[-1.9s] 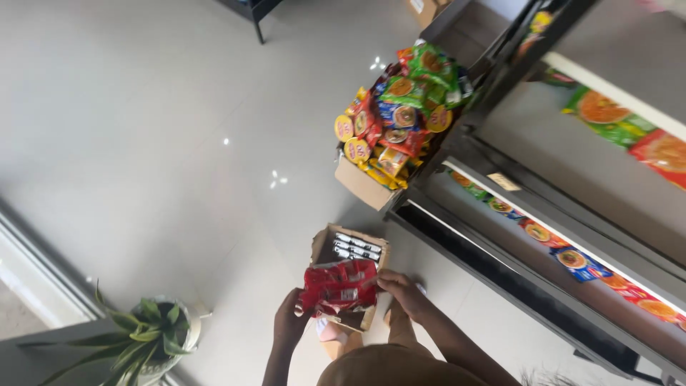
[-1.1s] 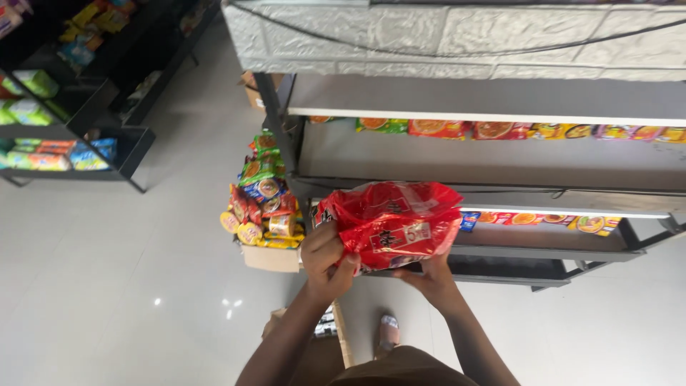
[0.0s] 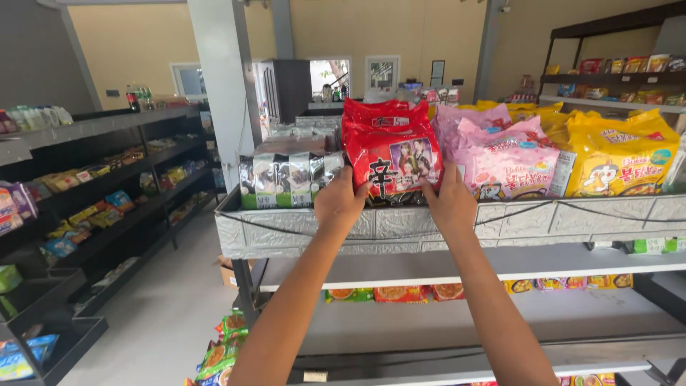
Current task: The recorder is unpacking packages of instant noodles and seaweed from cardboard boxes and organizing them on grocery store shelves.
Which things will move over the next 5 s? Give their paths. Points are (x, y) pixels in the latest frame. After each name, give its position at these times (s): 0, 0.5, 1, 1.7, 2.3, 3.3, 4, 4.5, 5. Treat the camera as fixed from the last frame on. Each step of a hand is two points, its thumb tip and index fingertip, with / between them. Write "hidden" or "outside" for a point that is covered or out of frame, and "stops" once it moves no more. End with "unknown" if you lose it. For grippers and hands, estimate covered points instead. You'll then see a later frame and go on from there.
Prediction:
left hand: (369, 184)/(348, 177) (382, 200)/(384, 170) (362, 309)/(363, 290) outside outside outside outside outside outside
right hand: (423, 184)/(446, 162) (411, 204)/(412, 198) (375, 311)/(370, 297) outside outside outside outside outside outside

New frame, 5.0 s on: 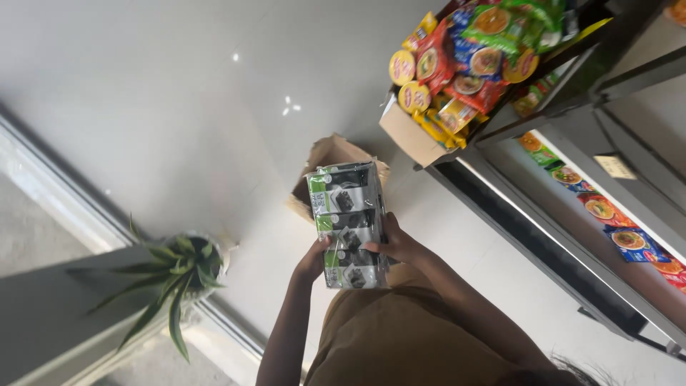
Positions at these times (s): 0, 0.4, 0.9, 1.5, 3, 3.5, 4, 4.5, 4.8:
green and black seaweed pack: (352, 168) (421, 55) (516, 66) hidden hidden hidden hidden hidden hidden
green and black seaweed pack: (348, 234) (367, 146) (403, 95) (472, 62) (608, 61) outside hidden hidden hidden
green and black seaweed pack: (343, 177) (383, 74) (449, 41) (511, 21) outside outside outside outside outside
left hand: (326, 237)/(342, 225) (362, 146)/(372, 133) (386, 91)/(402, 90) (460, 47)/(494, 22) (578, 80)/(585, 10) outside outside outside outside
right hand: (366, 245)/(371, 213) (423, 144)/(420, 127) (494, 98)/(567, 64) outside unknown

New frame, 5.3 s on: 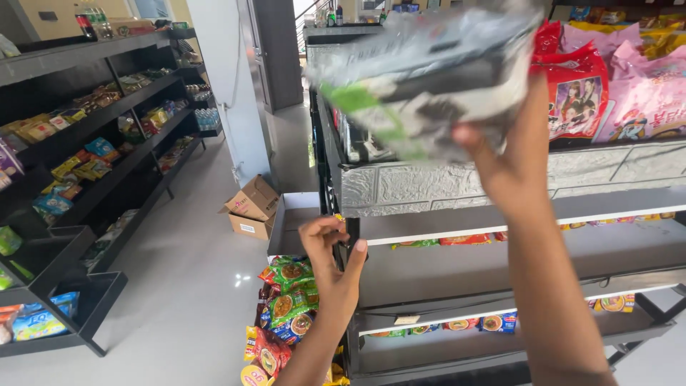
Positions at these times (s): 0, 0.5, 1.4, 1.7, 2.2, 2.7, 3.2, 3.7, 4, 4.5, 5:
green and black seaweed pack: (429, 91) (479, 42) (423, 125) (416, 127) (415, 132) (415, 132) hidden hidden hidden hidden hidden
left hand: (365, 242)/(336, 219) (351, 174)/(322, 152) (365, 168)/(350, 150) (399, 174)/(379, 144) (388, 185)/(366, 158) outside outside outside (100, 337)/(100, 332) (121, 275)/(124, 272) (135, 237)/(139, 237)
right hand: (448, 128)/(505, 70) (503, 57)/outside (398, 140)/(388, 79) (378, 142)/(380, 95) (375, 160)/(378, 114) outside outside (152, 369)/(139, 362) (145, 309)/(138, 307) (164, 267)/(160, 268) (179, 238)/(176, 239)

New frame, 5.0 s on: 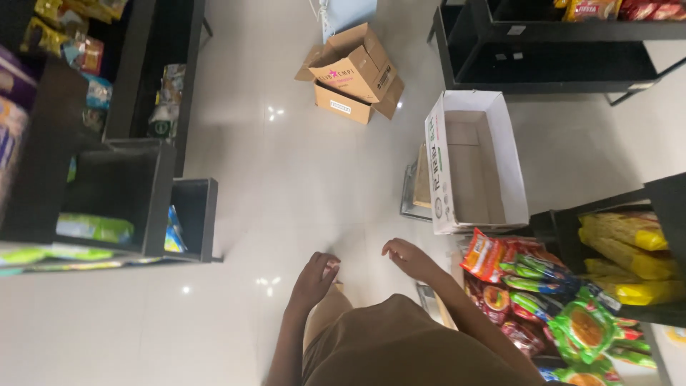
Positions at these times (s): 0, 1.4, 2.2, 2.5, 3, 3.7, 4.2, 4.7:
white cardboard box with Korean print: (475, 161) (482, 111) outside outside outside outside outside (290, 24)
left hand: (336, 267)/(337, 261) (407, 69)/(405, 57) outside outside outside outside outside (289, 5)/(266, 2)
right hand: (393, 256)/(386, 255) (476, 114)/(471, 118) outside outside (355, 7)/(355, 4) (361, 9)/(353, 6) (344, 4)/(336, 3) (331, 18)/(329, 16)

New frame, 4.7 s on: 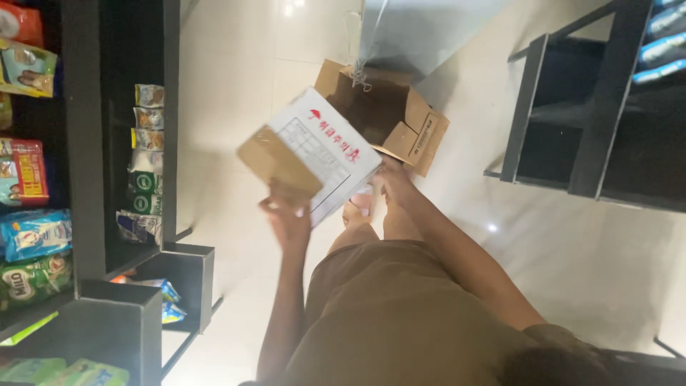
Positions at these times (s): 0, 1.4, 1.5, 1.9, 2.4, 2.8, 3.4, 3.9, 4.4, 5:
white cardboard box with Korean print: (311, 159) (368, 157) (377, 169) (369, 190) (363, 185) stops
left hand: (308, 205)/(274, 192) (378, 194)/(375, 179) (379, 204)/(380, 187) (370, 220)/(369, 205) (353, 235)/(357, 218) (388, 268)/(397, 256) (463, 329)/(461, 321) (613, 334)/(625, 323) outside outside
right hand: (371, 181)/(370, 158) (414, 194)/(407, 187) (416, 198)/(408, 190) (416, 207)/(412, 202) (388, 252)/(391, 244) (413, 291)/(414, 280) (470, 352)/(474, 340) (582, 314)/(600, 315) outside outside

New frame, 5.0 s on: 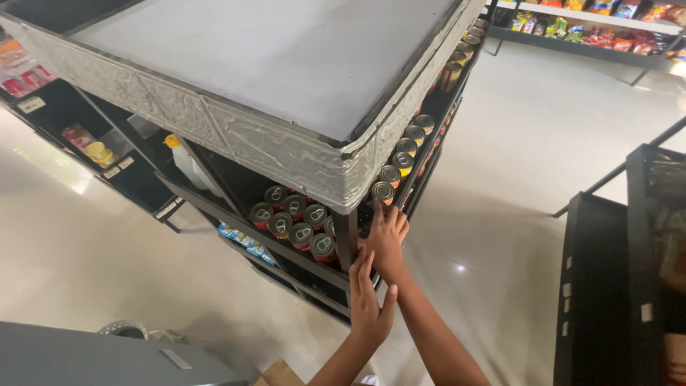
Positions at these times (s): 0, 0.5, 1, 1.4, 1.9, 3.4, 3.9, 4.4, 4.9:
black smartphone: (366, 218) (374, 216) (476, 291) outside outside outside outside outside outside
left hand: (394, 284)/(369, 252) (389, 286)/(359, 263) (447, 306)/(427, 271) (501, 384)/(494, 385) (522, 385)/(511, 382) outside outside outside outside
right hand: (356, 231)/(379, 198) (366, 235)/(390, 203) (496, 324)/(491, 315) outside outside outside outside outside outside

